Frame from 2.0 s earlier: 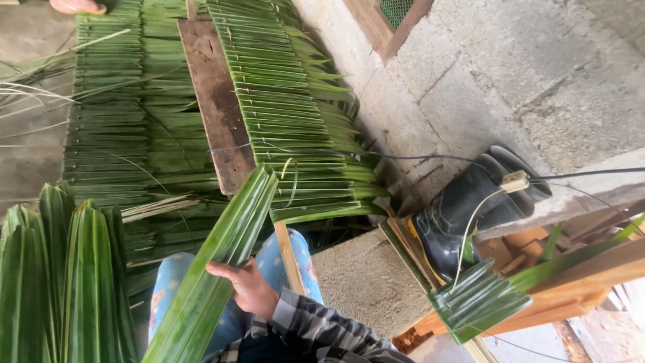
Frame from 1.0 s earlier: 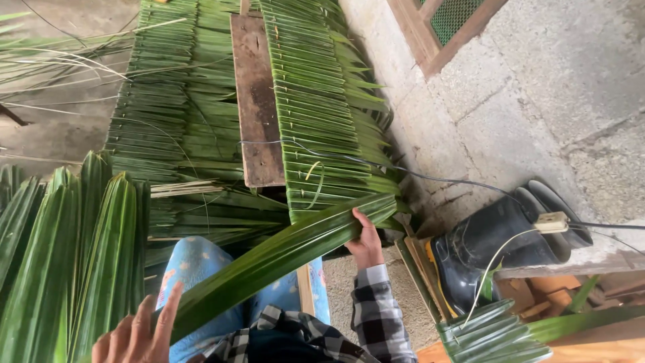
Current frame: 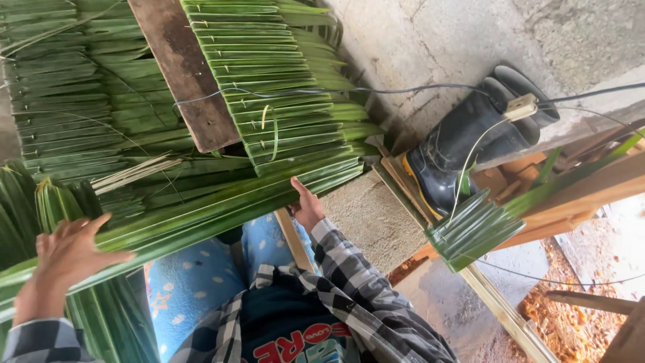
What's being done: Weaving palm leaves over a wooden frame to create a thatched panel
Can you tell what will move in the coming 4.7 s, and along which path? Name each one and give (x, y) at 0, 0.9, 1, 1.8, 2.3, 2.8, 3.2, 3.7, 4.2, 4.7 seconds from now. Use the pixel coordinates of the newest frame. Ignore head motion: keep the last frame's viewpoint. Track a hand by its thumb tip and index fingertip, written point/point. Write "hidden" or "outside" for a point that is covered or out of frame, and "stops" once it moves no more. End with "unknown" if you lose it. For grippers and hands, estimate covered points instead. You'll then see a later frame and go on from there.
long green palm leaf: (192, 222) (195, 233) (198, 231) (190, 227) (189, 231) (191, 234) (190, 233) (185, 231) (171, 235) (214, 177)
left hand: (133, 255)/(108, 212) (279, 213)/(273, 189) (280, 214)/(274, 188) (280, 215)/(275, 186) (282, 213)/(274, 184) (285, 210)/(272, 186) (256, 208)/(248, 204) (278, 188)/(262, 204) (281, 180)/(269, 192) (285, 173)/(274, 175)
right hand: (291, 178)/(289, 180) (293, 180)/(294, 192) (295, 180)/(294, 192) (299, 182)/(298, 194) (298, 178)/(296, 191) (293, 184)/(295, 194) (294, 184)/(297, 192) (295, 173)/(298, 184) (292, 174)/(290, 179) (294, 170)/(295, 177)

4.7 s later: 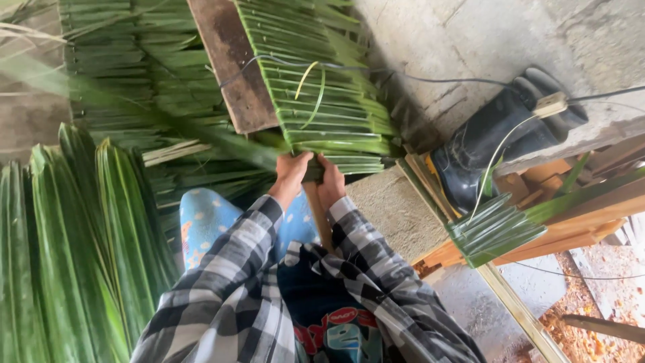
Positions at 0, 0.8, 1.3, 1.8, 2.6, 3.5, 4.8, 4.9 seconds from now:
long green palm leaf: (247, 151) (335, 161) (338, 173) (338, 172) (340, 173) (338, 170) (343, 164) (344, 162)
left hand: (313, 153)/(302, 156) (310, 159)/(302, 161) (308, 170)/(300, 168) (300, 169)/(292, 168) (307, 161)/(300, 165) (292, 154)/(286, 164) (290, 150)/(302, 157) (293, 146)/(306, 154)
right hand: (321, 152)/(320, 160) (339, 156)/(321, 171) (353, 160)/(347, 164) (357, 167)/(357, 175) (356, 171)/(357, 187) (356, 161)/(358, 181) (360, 150)/(367, 175) (361, 152)/(367, 175)

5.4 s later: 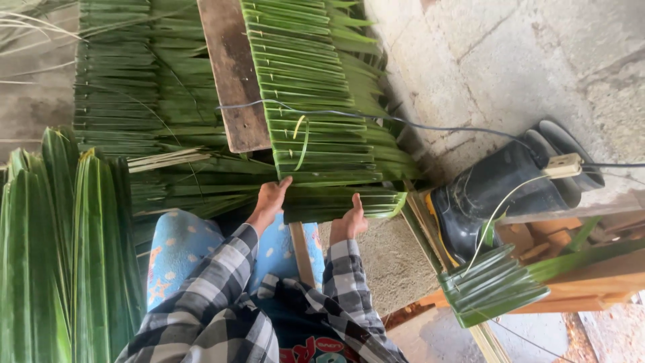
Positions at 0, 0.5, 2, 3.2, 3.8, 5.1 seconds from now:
left hand: (290, 178)/(285, 195) (288, 180)/(283, 188) (287, 197)/(282, 187) (285, 182)/(283, 201) (292, 172)/(283, 174) (302, 183)/(289, 188)
right hand: (356, 192)/(359, 210) (355, 187)/(359, 211) (359, 204)/(362, 216) (351, 177)/(355, 199) (351, 178)/(352, 199) (341, 184)/(344, 203)

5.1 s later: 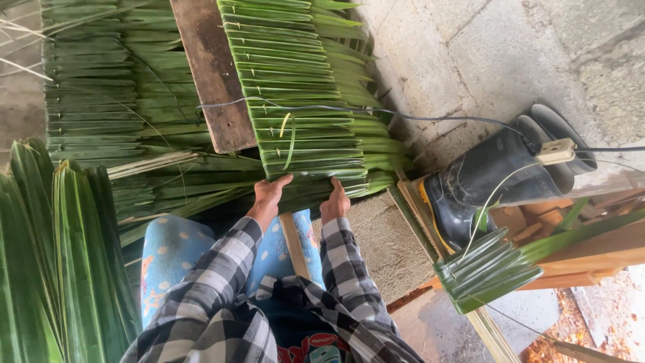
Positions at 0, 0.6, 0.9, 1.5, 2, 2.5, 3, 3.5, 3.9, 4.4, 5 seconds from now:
long green palm leaf: (321, 190) (321, 184) (329, 185) (328, 187) (326, 191) (324, 179) (315, 156) (302, 148) (296, 157) (285, 157) (281, 155)
woven palm panel on wooden slat: (292, 91) (292, 91) (292, 91) (291, 87) (290, 86) (284, 79) (275, 64) (269, 59) (263, 51) (251, 62) (270, 45)
left hand: (292, 177)/(279, 183) (294, 171)/(282, 177) (302, 170)/(290, 177) (298, 170)/(287, 175) (292, 172)/(282, 175) (293, 157)/(283, 163) (277, 138)/(262, 143) (266, 129)/(243, 136) (263, 138)/(247, 143) (258, 136)/(240, 144) (250, 134)/(219, 141)
right hand: (332, 176)/(336, 194) (339, 175)/(341, 192) (345, 174)/(346, 191) (300, 221)/(285, 230) (278, 225)/(278, 241) (271, 213)/(272, 229) (257, 191)/(259, 203) (244, 177)/(244, 188) (233, 184)/(235, 192) (277, 144)/(269, 154) (270, 144)/(272, 156)

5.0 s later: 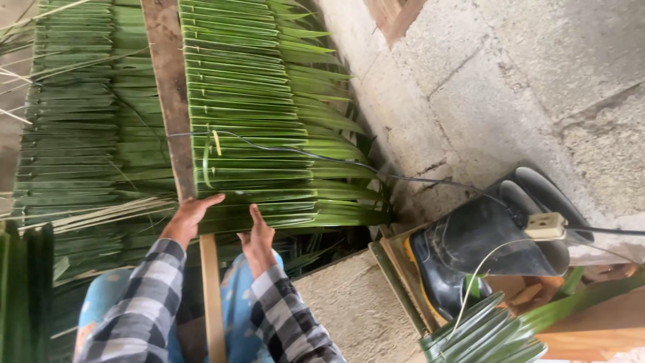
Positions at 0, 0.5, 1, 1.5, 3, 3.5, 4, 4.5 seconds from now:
woven palm panel on wooden slat: (252, 111) (249, 126) (241, 124) (249, 116) (250, 140) (249, 141) (238, 110) (222, 90)
thin yellow-green stitching strip: (209, 153) (209, 153) (209, 153) (211, 155) (196, 190) (212, 191) (221, 179) (222, 180)
left hand: (230, 198)/(198, 202) (233, 194)/(206, 200) (234, 193)/(214, 194) (224, 155)/(221, 150) (220, 197)/(217, 195) (216, 198)/(212, 198) (223, 193)/(216, 192) (193, 205)/(200, 201)
right hand: (253, 203)/(257, 213) (251, 201)/(254, 209) (231, 204)/(234, 209) (229, 205)/(236, 213) stops

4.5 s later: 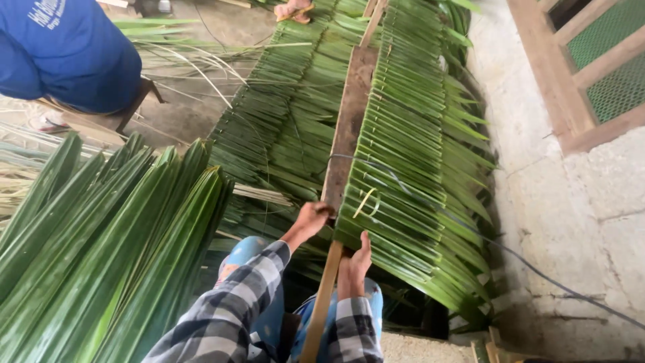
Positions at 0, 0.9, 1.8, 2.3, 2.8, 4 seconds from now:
woven palm panel on wooden slat: (405, 136) (394, 132) (392, 179) stops
thin yellow-green stitching strip: (368, 204) (368, 204) (362, 210) (362, 210) (355, 215) (343, 209)
left hand: (330, 212)/(336, 211) (314, 219)/(329, 219) (340, 236)/(331, 241) (342, 237)/(335, 240) (338, 224)/(341, 224) (333, 204)/(339, 212)
right hand: (365, 226)/(360, 238) (349, 238)/(373, 225) (362, 223)/(364, 233) (361, 221)/(363, 234) (361, 229)/(359, 241) (354, 247)/(366, 218)

